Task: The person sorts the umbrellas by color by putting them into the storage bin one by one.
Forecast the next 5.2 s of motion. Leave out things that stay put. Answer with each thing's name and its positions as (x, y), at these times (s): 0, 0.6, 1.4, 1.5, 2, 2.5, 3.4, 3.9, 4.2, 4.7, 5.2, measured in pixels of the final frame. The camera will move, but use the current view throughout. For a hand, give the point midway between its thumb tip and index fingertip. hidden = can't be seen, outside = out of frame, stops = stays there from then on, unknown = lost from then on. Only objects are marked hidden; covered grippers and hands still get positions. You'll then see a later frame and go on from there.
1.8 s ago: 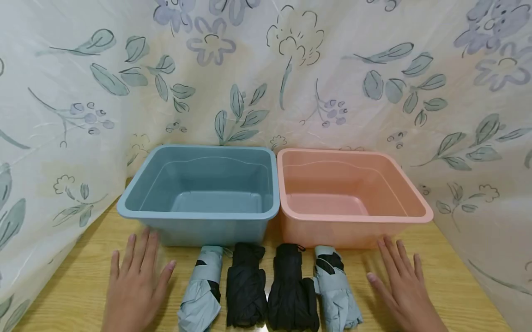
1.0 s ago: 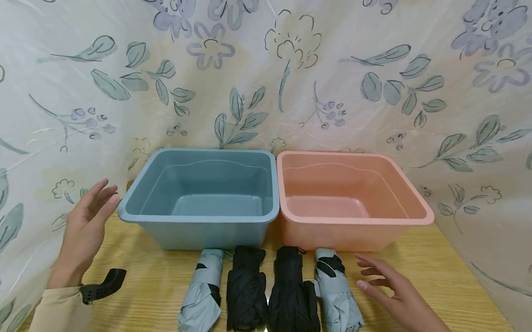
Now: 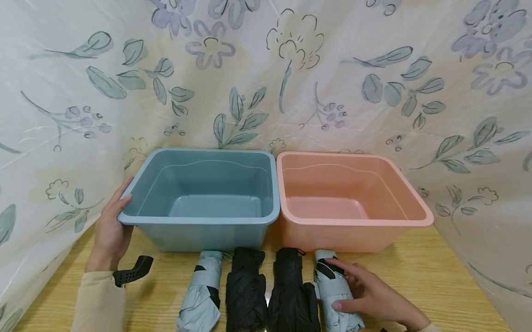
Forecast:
light blue folded umbrella: (337, 293) (336, 293) (341, 293) (343, 292) (348, 279) (311, 251) (202, 166) (167, 178) (159, 188) (159, 201) (171, 205)
right hand: (333, 281) (330, 282) (337, 285) (340, 284) (346, 270) (311, 238) (197, 152) (162, 166) (155, 174) (158, 190) (154, 194)

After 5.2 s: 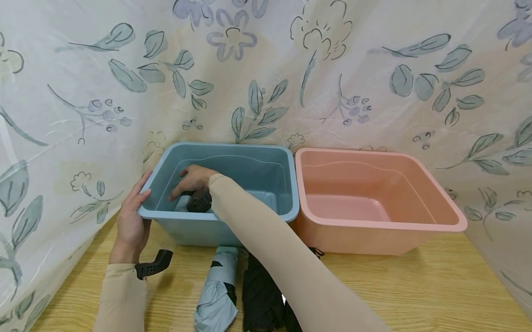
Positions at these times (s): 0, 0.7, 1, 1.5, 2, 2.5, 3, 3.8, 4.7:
black folded umbrella: (291, 315) (291, 315) (291, 315) (291, 315) (291, 315) (291, 315) (291, 315) (320, 290) (320, 288)
right hand: (173, 188) (176, 177) (175, 175) (210, 182) (269, 221) (314, 260) (319, 272) (306, 276) (305, 281)

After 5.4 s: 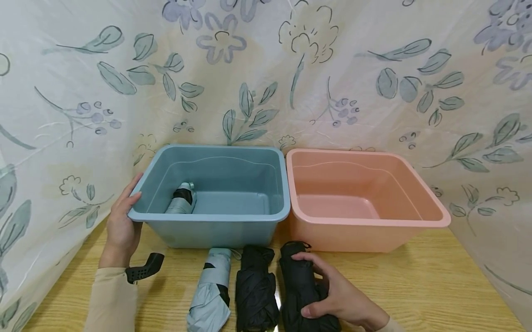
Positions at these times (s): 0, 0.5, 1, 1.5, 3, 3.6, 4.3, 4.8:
black folded umbrella: (304, 289) (317, 285) (338, 259) (340, 185) (312, 197) (309, 202) stops
right hand: (298, 281) (312, 276) (335, 243) (336, 172) (299, 190) (296, 190) (296, 183) (300, 180)

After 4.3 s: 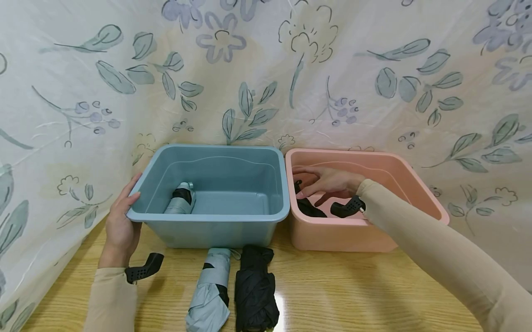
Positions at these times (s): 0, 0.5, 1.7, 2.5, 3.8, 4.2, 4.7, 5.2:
right hand: (295, 183) (300, 180) (301, 245) (260, 266) (241, 273) (242, 272) (241, 273) (248, 274)

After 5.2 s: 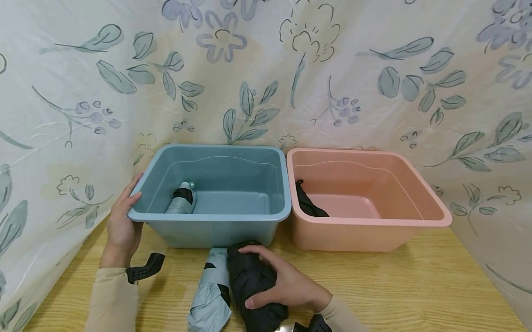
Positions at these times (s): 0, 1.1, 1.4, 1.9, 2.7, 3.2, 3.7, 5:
black folded umbrella: (255, 287) (306, 251) (327, 224) (345, 185) (332, 187) (330, 197) (332, 202) (333, 201)
right hand: (245, 274) (298, 235) (318, 206) (337, 168) (320, 176) (317, 188) (317, 195) (322, 183)

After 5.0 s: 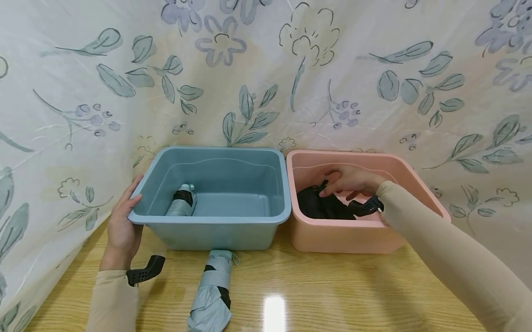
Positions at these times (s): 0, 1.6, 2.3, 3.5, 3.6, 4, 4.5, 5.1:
right hand: (321, 185) (304, 221) (257, 269) (206, 279) (205, 280) (203, 288) stops

